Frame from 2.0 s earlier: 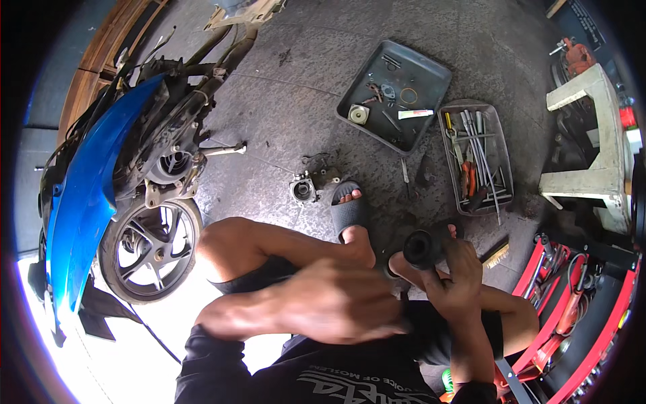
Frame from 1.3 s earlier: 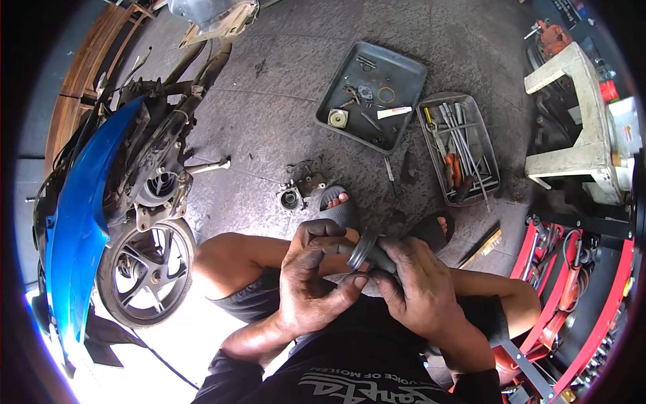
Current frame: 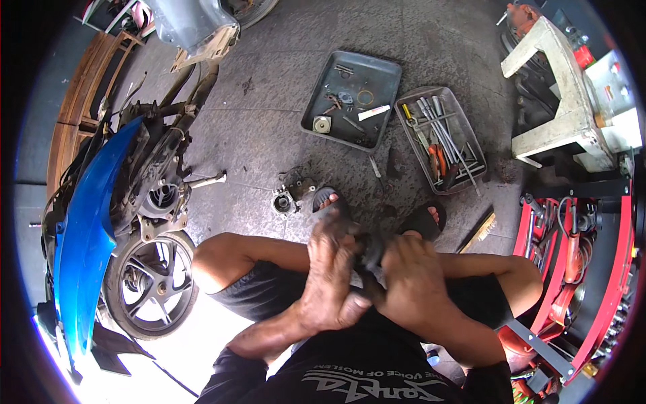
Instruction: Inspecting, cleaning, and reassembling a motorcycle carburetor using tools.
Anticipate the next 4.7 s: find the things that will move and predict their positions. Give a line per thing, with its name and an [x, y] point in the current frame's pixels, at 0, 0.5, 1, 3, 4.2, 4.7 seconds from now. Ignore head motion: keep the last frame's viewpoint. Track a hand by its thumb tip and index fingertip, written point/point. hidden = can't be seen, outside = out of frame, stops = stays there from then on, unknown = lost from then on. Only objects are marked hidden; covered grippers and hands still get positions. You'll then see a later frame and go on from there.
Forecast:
black carburetor slide with diaphragm and needle: [369, 255] [384, 270] [396, 254] [414, 242] [464, 170] [455, 209]
silver metal carburetor body: [288, 198] [288, 198] [288, 198] hidden [393, 197] [365, 179]
left hand: [381, 299]/[361, 242] [380, 298]/[361, 246] [381, 275]/[384, 249] [318, 178]/[299, 184] [389, 168]/[409, 177] [355, 166]/[356, 161]
right hand: [372, 272]/[381, 249] [364, 281]/[373, 281] [360, 251]/[365, 227] [430, 225]/[416, 206] [480, 194]/[465, 152] [459, 248]/[475, 186]

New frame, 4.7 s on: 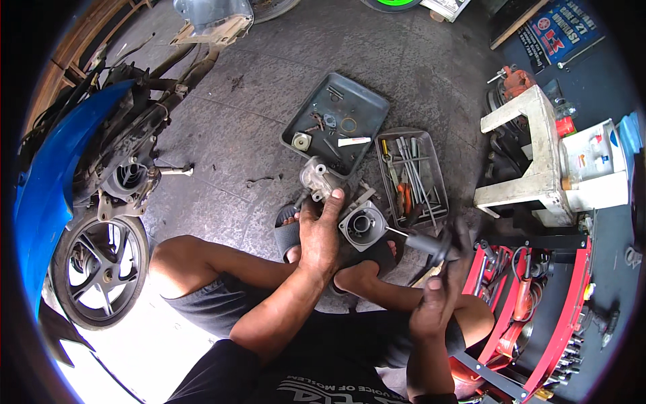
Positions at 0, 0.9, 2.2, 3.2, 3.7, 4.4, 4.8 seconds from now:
black carburetor slide with diaphragm and needle: [434, 245] [380, 239] stops
left hand: [340, 191]/[337, 186] [344, 201]/[335, 194] [352, 207]/[337, 196] [354, 206]/[340, 201] [351, 205]/[337, 201] [352, 208]/[343, 200] [352, 209]/[342, 201]
right hand: [437, 280]/[452, 228] [363, 271]/[390, 238] [370, 248]/[376, 239] [372, 248]/[376, 237] [358, 263]/[373, 240] stops

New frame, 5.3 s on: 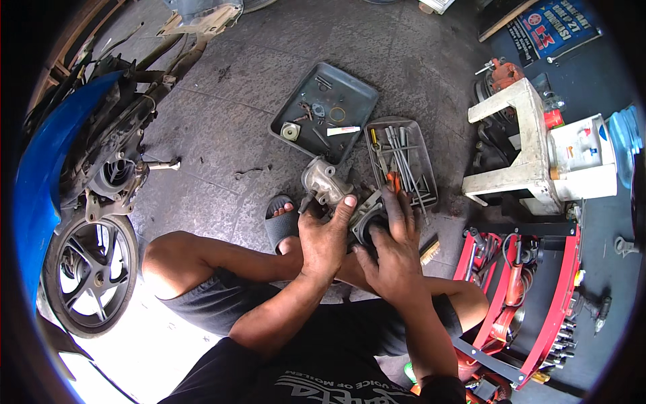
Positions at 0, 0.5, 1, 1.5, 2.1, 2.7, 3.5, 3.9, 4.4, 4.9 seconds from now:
black carburetor slide with diaphragm and needle: [373, 226] [372, 223] [372, 226] [372, 226] [372, 227] [374, 229] [441, 241] [444, 237] [452, 244] [517, 317]
silver metal carburetor body: [346, 198] [344, 196] [343, 197] [343, 196] [343, 197] [339, 198] [337, 197] [338, 200] [340, 201] [350, 219]
left hand: [349, 196]/[339, 187] [347, 194]/[336, 186] [345, 194]/[335, 186] [346, 195]/[336, 187] [345, 195]/[338, 189] [344, 193]/[333, 187] [324, 179]/[326, 175] [323, 183]/[327, 176] [326, 183]/[332, 177] [321, 195]/[346, 184]
right hand: [356, 252]/[371, 231] [362, 243]/[370, 227] [357, 248]/[370, 230] [356, 249]/[371, 230] [354, 248]/[371, 230] [353, 253]/[372, 232] [420, 264]/[432, 220] [445, 260]/[437, 212] [434, 267]/[448, 215] [473, 369]/[520, 287]

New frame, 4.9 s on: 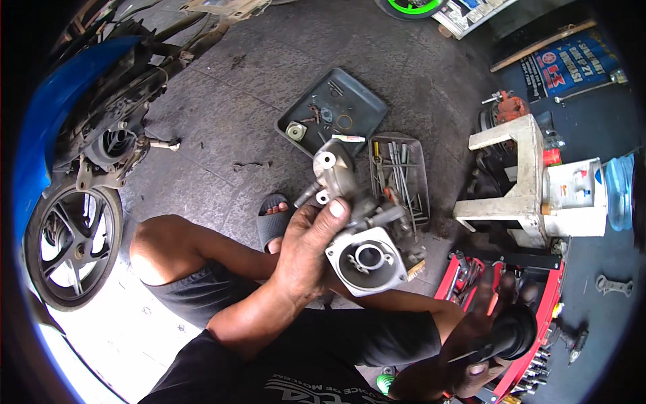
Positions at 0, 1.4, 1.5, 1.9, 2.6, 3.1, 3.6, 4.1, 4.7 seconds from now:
black carburetor slide with diaphragm and needle: [508, 335] [460, 268] [493, 279] [346, 337] [438, 273] [447, 267] [432, 321] [446, 271] [443, 271]
silver metal carburetor body: [358, 227] [345, 207] [344, 207] [371, 220] [368, 209] [350, 211] [340, 207] [348, 216] [330, 245]
left hand: [336, 200]/[356, 192] [340, 196]/[332, 183] [345, 196]/[336, 184] [383, 229]/[365, 200] [384, 226]/[362, 192] [357, 207]/[343, 189] [340, 193]/[333, 183] [351, 204]/[340, 195] [339, 232]/[317, 230]
right hand: [464, 381]/[513, 309] [403, 299]/[441, 257] [430, 308]/[453, 259] [351, 368]/[355, 341] [465, 301]/[432, 267] [442, 318]/[440, 244] [382, 341]/[439, 302] [459, 308]/[448, 240] [469, 304]/[443, 236]

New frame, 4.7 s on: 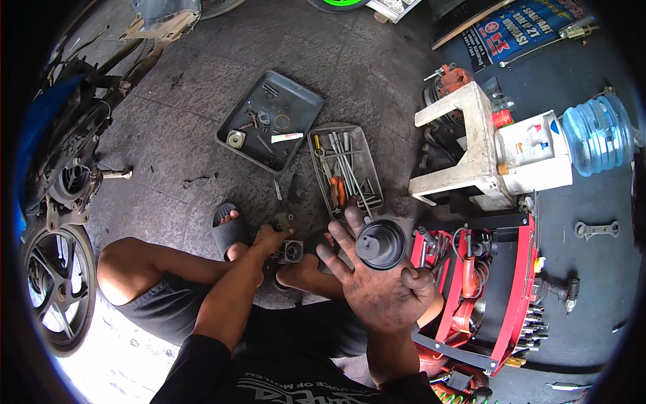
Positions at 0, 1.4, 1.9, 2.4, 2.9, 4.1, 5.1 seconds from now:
black carburetor slide with diaphragm and needle: [378, 244] [321, 245] [297, 238] [278, 196] [289, 171] [266, 175] [253, 170]
yellow-handled screwdriver: [318, 145] [318, 145] [318, 145] [318, 145] [318, 145] [309, 257] [300, 256]
left hand: [293, 229]/[274, 233] [278, 201]/[297, 221] [299, 241]/[299, 228] [271, 193]/[274, 190] [289, 187]/[280, 161] [285, 201]/[240, 184] [270, 194]/[229, 167]
right hand: [415, 274]/[372, 210] [326, 280]/[323, 230] [315, 241]/[300, 232] [330, 173]/[335, 176] [328, 172]/[329, 176] [295, 239]/[323, 225] [280, 224]/[302, 212]

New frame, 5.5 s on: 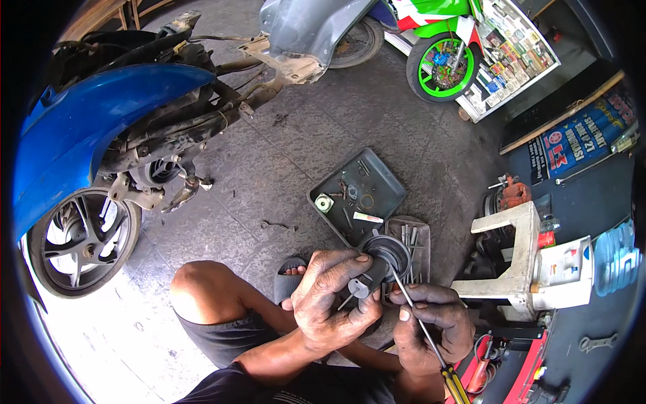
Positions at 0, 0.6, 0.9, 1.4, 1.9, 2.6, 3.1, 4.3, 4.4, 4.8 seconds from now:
black carburetor slide with diaphragm and needle: [378, 267] [373, 260] [376, 258] [367, 256] [352, 259] [364, 256] [401, 279] [424, 331] [427, 335] [409, 330]
silver metal carburetor body: [346, 311] [346, 311] [346, 311] [346, 311] [346, 311] [346, 311] [346, 311] [375, 305] [385, 309] [392, 308]
yellow-handled screwdriver: [434, 348] [442, 338] [442, 348] [409, 350] [445, 349] hidden hidden [424, 261] stops
left hand: [377, 287]/[364, 259] [369, 286]/[360, 255] [372, 281]/[355, 253] [362, 276]/[336, 267] [352, 280]/[319, 273] [346, 254]/[351, 254] [382, 282]/[382, 272] [377, 295]/[376, 303] [387, 297]/[381, 303] [395, 301]/[386, 299]
right hand: [397, 309]/[416, 308] [394, 303]/[408, 294] [395, 310]/[407, 306] [374, 305]/[388, 297] [408, 327]/[440, 321] [410, 273]/[417, 272] [398, 296]/[414, 277] [416, 341]/[431, 332] [419, 345]/[433, 336] [404, 343]/[412, 332]

